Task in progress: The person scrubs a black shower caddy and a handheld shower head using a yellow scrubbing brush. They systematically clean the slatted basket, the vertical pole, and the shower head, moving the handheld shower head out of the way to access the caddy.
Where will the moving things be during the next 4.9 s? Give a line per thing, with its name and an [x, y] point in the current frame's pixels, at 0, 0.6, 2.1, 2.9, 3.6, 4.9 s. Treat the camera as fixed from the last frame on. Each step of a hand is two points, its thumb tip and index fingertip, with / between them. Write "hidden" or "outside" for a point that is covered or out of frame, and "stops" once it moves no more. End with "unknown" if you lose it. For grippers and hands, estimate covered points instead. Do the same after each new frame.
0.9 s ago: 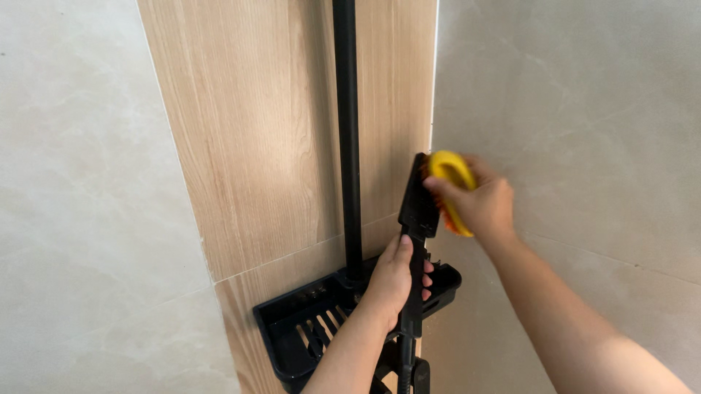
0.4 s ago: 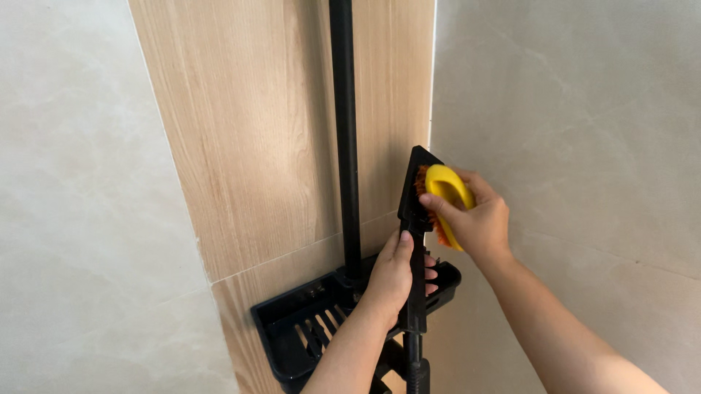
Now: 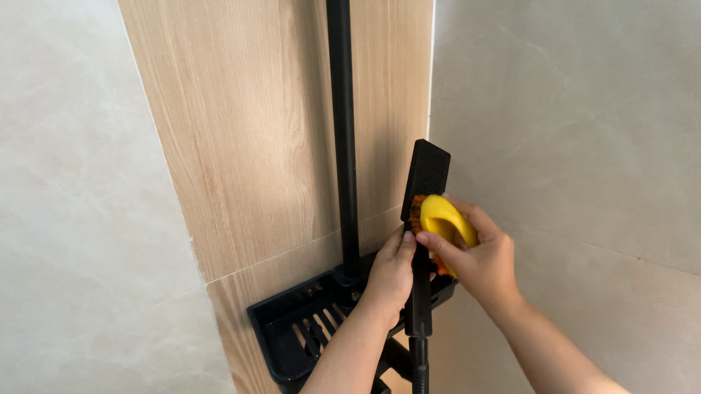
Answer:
black handheld shower head: [421, 243] [410, 224] [416, 222] [426, 223] [419, 223] [421, 216]
yellow scrubbing brush: [441, 228] [440, 248] [448, 300] [444, 315] [437, 318] [443, 282]
left hand: [406, 231]/[418, 222] [398, 227]/[414, 218] [400, 224]/[409, 214] [410, 224]/[427, 220] [405, 223]/[426, 234] [410, 221]/[413, 224]
right hand: [422, 236]/[441, 204] [419, 253]/[440, 224] [435, 322]/[448, 279] [433, 343]/[449, 291] [426, 349]/[435, 291] [432, 307]/[442, 259]

